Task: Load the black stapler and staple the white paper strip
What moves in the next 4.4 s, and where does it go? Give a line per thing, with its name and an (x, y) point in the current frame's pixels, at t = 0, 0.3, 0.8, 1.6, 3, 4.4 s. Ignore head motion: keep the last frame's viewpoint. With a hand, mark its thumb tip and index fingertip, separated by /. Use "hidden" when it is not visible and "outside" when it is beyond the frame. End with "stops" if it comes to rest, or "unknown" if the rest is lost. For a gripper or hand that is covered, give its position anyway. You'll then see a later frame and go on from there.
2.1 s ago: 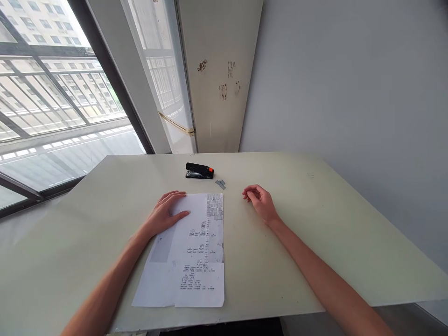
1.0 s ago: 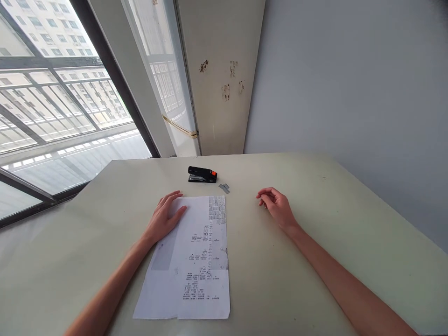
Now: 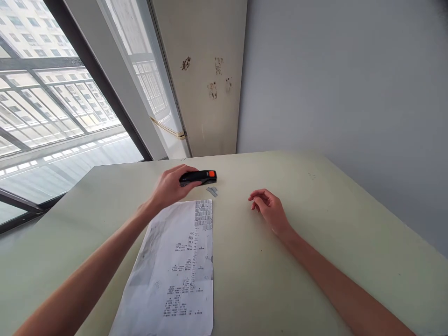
black stapler with orange button: (199, 177) (247, 218) (255, 220) (245, 222) (253, 215) (254, 215)
silver strip of staples: (209, 189) (209, 189) (209, 189) (209, 189) (212, 192) (227, 221)
left hand: (201, 182)/(197, 174) (245, 223)/(244, 215) (255, 227)/(254, 214) (235, 233)/(232, 226) (213, 191)/(208, 193) (226, 223)/(225, 222)
right hand: (254, 197)/(252, 199) (264, 193)/(261, 194) (256, 195)/(253, 197) (248, 203)/(246, 208) (253, 224)/(249, 212) (252, 223)/(249, 214)

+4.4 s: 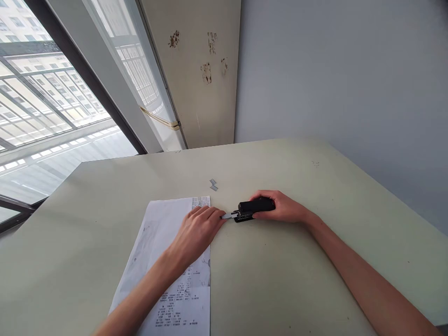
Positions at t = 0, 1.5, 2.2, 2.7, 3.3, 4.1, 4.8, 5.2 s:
silver strip of staples: (226, 217) (228, 225) (226, 227) (226, 225) (223, 214) (212, 199) (218, 208) (224, 216)
left hand: (226, 219)/(225, 217) (232, 230)/(226, 226) (229, 229)/(220, 221) (228, 227)/(225, 225) (220, 215)/(221, 212) (209, 202)/(215, 196) (216, 213)/(219, 207) (219, 221)/(226, 215)

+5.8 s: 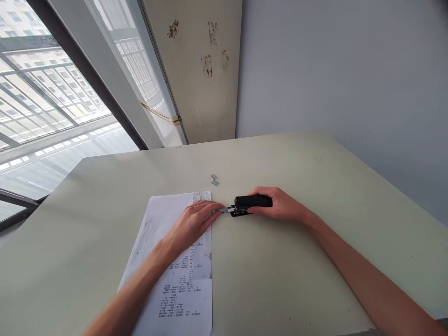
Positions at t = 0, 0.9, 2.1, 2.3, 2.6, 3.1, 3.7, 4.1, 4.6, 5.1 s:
black stapler with orange button: (252, 203) (252, 206) (243, 227) (243, 228) (242, 227) (244, 224) (235, 230) stops
white printed paper: (174, 261) (174, 261) (177, 264) (177, 265) (181, 274) (197, 282) (191, 291) (191, 292) (191, 289) (195, 290)
left hand: (220, 214)/(226, 208) (219, 221)/(220, 218) (196, 194)/(188, 197) (197, 193)/(191, 196) (205, 195)/(202, 201) (210, 200)/(206, 196) (226, 283)/(235, 248) (229, 284)/(236, 247) (229, 295)/(234, 246) (232, 290)/(235, 244)
right hand: (248, 210)/(246, 204) (249, 215)/(247, 208) (240, 241)/(237, 228) (241, 240)/(237, 227) (239, 240)/(236, 227) (239, 233)/(234, 216) (224, 204)/(221, 206) (225, 209)/(218, 207) (225, 207)/(218, 207) (227, 208)/(221, 205)

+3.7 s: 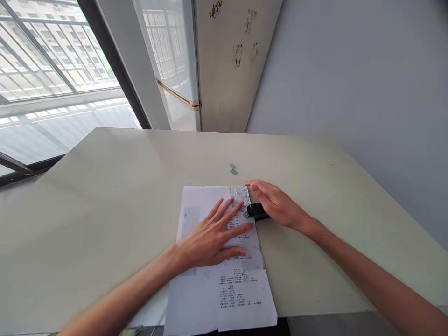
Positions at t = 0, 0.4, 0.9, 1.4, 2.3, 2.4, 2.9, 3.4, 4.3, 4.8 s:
black stapler with orange button: (258, 211) (256, 212) (255, 211) (254, 212) (254, 213) (254, 213) (253, 213) (253, 214) (248, 214) (249, 210)
left hand: (246, 255)/(255, 227) (248, 257)/(257, 226) (249, 266)/(254, 225) (252, 262)/(255, 224) (253, 261)/(256, 224) (254, 261)/(255, 224) (254, 261)/(257, 223) (254, 262)/(256, 224) (253, 259)/(255, 220) (249, 255)/(256, 221)
right hand: (252, 186)/(242, 189) (250, 191)/(239, 190) (250, 190)/(239, 191) (251, 191)/(241, 189) (250, 192)/(242, 190) (250, 192)/(242, 190) (251, 192)/(242, 190) (250, 192)/(241, 190) (247, 195)/(241, 187) (249, 188)/(239, 184)

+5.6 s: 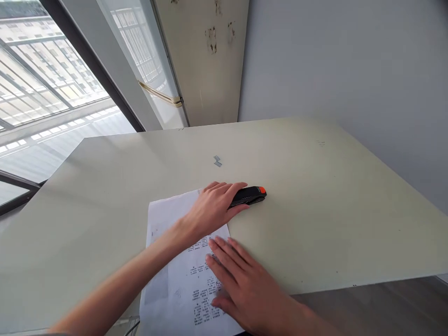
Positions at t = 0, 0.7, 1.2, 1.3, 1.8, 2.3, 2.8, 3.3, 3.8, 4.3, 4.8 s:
black stapler with orange button: (246, 197) (193, 169) (188, 184) (187, 184) (198, 186) (209, 189) (206, 187) (209, 192) (200, 209) (202, 203) (214, 188)
white printed paper: (188, 265) (289, 210) (303, 192) (308, 191) stops
silver strip of staples: hidden hidden hidden hidden hidden hidden (179, 192) (178, 190) (168, 189) (157, 189) (163, 197)
left hand: (247, 204)/(246, 188) (192, 171)/(188, 162) (189, 185)/(185, 175) (189, 188)/(181, 171) (194, 193)/(191, 184) (199, 195)/(197, 193) (193, 198)/(190, 178) (155, 166)/(175, 176) (167, 180)/(174, 179) (167, 179)/(168, 182) (184, 189)/(189, 176)
right hand: (216, 294)/(206, 260) (314, 231)/(308, 204) (306, 209)/(301, 188) (314, 208)/(306, 187) (272, 194)/(264, 177) (225, 175)/(219, 180) (224, 176)/(218, 179) (211, 197)/(215, 193) (202, 202)/(205, 207) (205, 199)/(205, 197) (212, 189)/(219, 181)

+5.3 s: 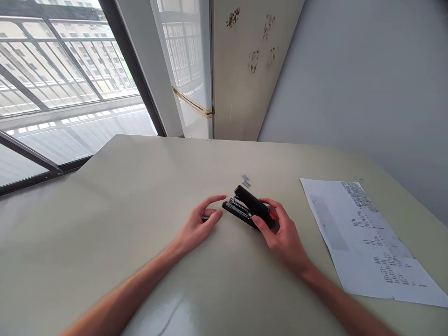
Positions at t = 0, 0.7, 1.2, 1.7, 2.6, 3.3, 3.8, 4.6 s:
black stapler with orange button: (251, 208) (226, 191) (220, 174) stops
white printed paper: (363, 238) (363, 238) (363, 238) (363, 238) (363, 238) (349, 227) (349, 227) (327, 260)
silver strip of staples: (204, 218) (194, 219) (199, 220) (295, 205) (413, 213) (402, 215) stops
left hand: (224, 212)/(228, 200) (201, 197)/(208, 202) (199, 194)/(215, 197) (211, 194)/(230, 200) (214, 195)/(227, 199) (217, 196)/(228, 202) (194, 177)/(209, 177) (201, 183)/(209, 184)
right hand: (255, 216)/(258, 203) (231, 197)/(232, 187) (210, 219)/(199, 214) (288, 208)/(286, 204) (393, 207)/(396, 206) (334, 215)/(333, 198) (334, 215)/(332, 199) (304, 241)/(304, 215)

